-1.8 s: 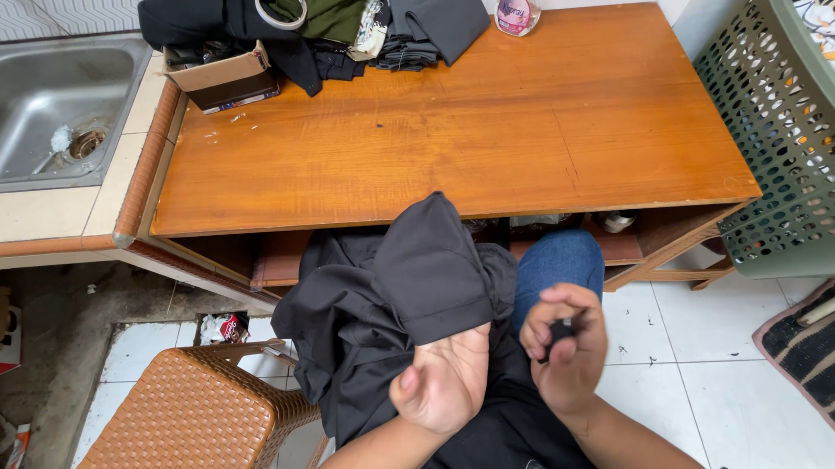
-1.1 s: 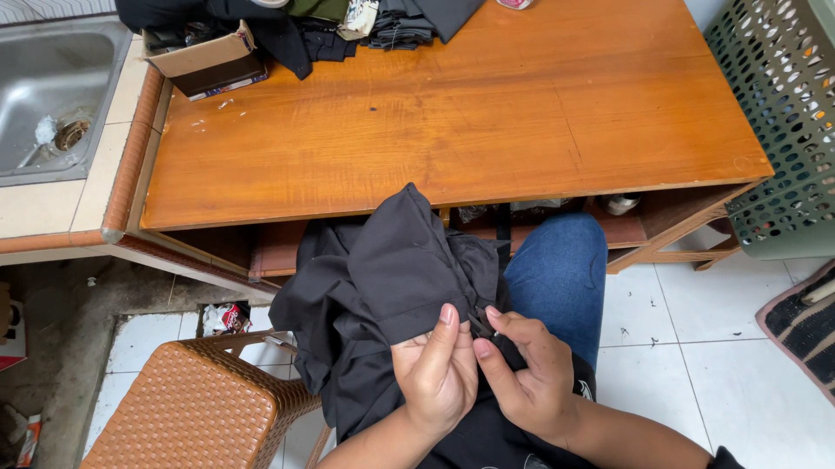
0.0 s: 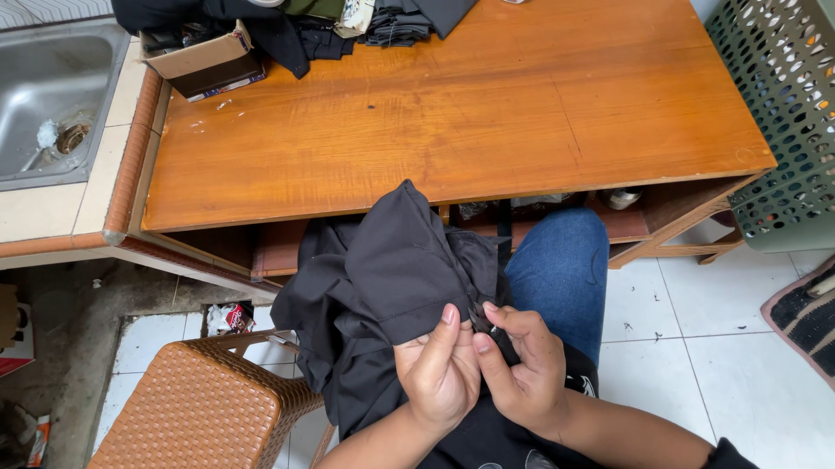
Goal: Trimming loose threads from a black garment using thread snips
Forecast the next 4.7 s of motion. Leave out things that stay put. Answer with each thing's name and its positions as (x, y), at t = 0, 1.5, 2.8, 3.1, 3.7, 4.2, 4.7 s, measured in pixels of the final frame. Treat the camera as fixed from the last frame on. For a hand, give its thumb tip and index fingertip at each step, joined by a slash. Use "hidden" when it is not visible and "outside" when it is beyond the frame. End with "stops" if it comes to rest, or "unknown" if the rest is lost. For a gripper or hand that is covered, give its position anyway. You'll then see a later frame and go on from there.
black thread snips: (497, 337) (537, 318) (528, 332) (553, 326) (544, 312) (562, 284) (635, 307)
left hand: (452, 312)/(424, 272) (468, 311)/(440, 271) (463, 321)/(435, 270) (453, 316)/(425, 264) (475, 335)/(461, 278) (492, 297)/(487, 264) (480, 308)/(459, 264)
right hand: (485, 340)/(491, 317) (504, 298)/(500, 297) (497, 305)/(495, 305) (524, 318)/(510, 327) (509, 286)/(506, 285) (529, 278)/(522, 281) (610, 293)/(596, 291)

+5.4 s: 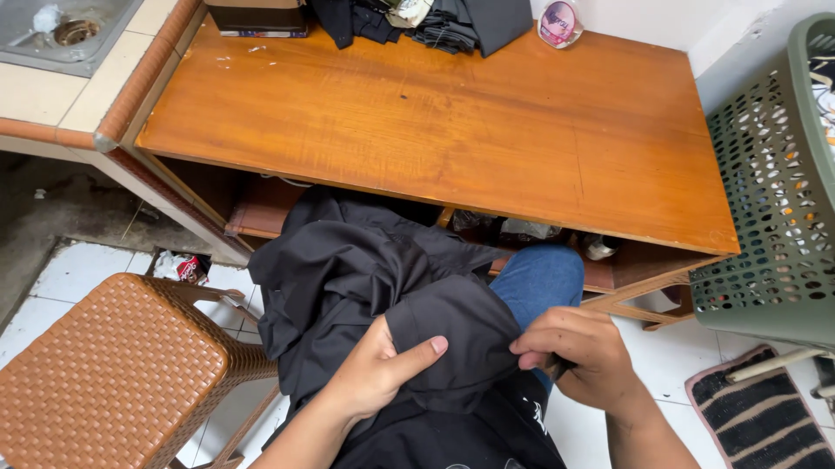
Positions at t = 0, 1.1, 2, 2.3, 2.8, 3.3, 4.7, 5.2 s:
black garment: (376, 306) (382, 302) (381, 303) (377, 302) (381, 302) (381, 299) (396, 298) (397, 298)
black thread snips: (558, 365) (530, 318) (544, 332) (568, 340) (503, 356) (506, 360) (505, 354) (501, 353)
left hand: (444, 340)/(458, 321) (430, 335)/(446, 307) (436, 340)/(446, 306) (453, 333)/(460, 306) (457, 334)/(473, 317) (460, 344)/(473, 320) (453, 348)/(466, 317) (452, 347)/(465, 319)
right hand: (515, 349)/(517, 352) (503, 308)/(501, 319) (518, 317)/(512, 329) (596, 345)/(551, 334) (487, 340)/(527, 331) (497, 330)/(521, 336) (498, 318)/(529, 334) (496, 315)/(529, 336)

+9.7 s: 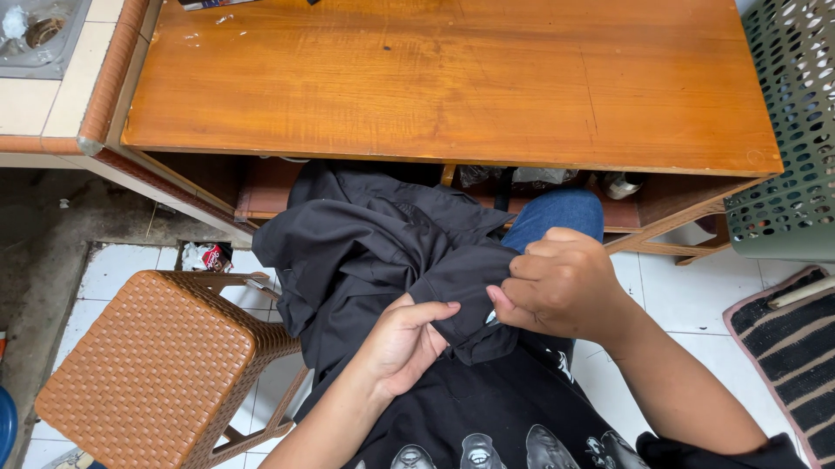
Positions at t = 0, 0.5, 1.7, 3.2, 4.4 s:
black garment: (386, 268) (386, 269) (396, 270) (404, 273) (390, 273)
black thread snips: (496, 315) (502, 311) (567, 258) hidden (549, 266)
left hand: (459, 307)/(474, 283) (459, 306)/(474, 286) (419, 317)/(476, 280) (462, 305)/(469, 264) (381, 282)/(412, 250)
right hand: (487, 286)/(538, 303) (495, 278)/(543, 297) (527, 264)/(555, 267) (530, 253)/(535, 275) (524, 262)/(524, 274)

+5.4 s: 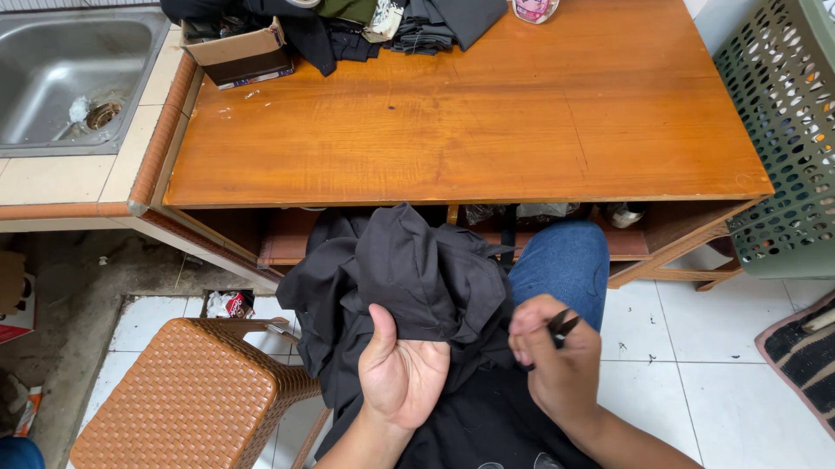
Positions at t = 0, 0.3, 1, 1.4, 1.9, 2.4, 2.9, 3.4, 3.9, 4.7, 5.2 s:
black garment: (389, 300) (389, 301) (390, 304) (388, 304) (397, 316) (396, 318) (390, 298) (391, 297) (398, 294) stops
black thread snips: (558, 331) (529, 339) (550, 316) (518, 355) (535, 321) (574, 315) (514, 395) (505, 349) (502, 337) stops
left hand: (373, 307)/(406, 273) (379, 309)/(421, 274) (379, 316)/(417, 281) (357, 339)/(417, 271) (385, 374)/(441, 298) (440, 400)/(456, 321) (441, 318)/(423, 260) (396, 323)/(445, 265) (397, 337)/(450, 286) (413, 354)/(479, 309) (417, 359)/(485, 315)
right hand: (526, 317)/(515, 326) (484, 361)/(503, 319) (524, 301)/(513, 311) (534, 374)/(497, 335) (500, 299)/(509, 310) (553, 296)/(552, 292) (522, 417)/(490, 371) (493, 358)/(514, 328) (491, 347)/(503, 325) (494, 345)/(505, 327) (498, 342)/(506, 324)

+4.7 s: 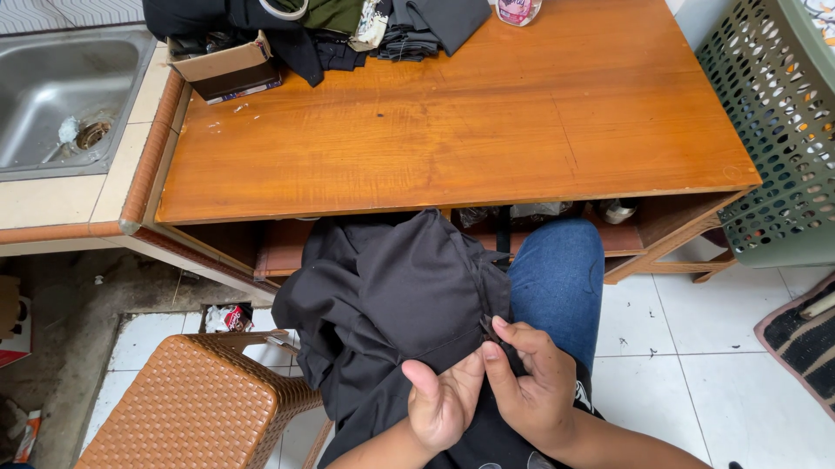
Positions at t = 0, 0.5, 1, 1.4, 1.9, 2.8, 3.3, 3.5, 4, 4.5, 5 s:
left hand: (409, 362)/(473, 313) (413, 367)/(480, 320) (414, 366)/(481, 323) (415, 370)/(492, 331) (415, 370)/(489, 329) (414, 369)/(477, 322) (415, 368)/(483, 324) (416, 369)/(485, 326) (418, 371)/(492, 334) (419, 372)/(493, 333) (426, 378)/(499, 341)
right hand: (490, 349)/(500, 330) (494, 346)/(501, 327) (493, 342)/(500, 324) (495, 343)/(499, 328) (495, 343)/(500, 325) (498, 340)/(502, 324) (497, 338)/(504, 322) (500, 338)/(504, 322) (500, 337)/(505, 321) stops

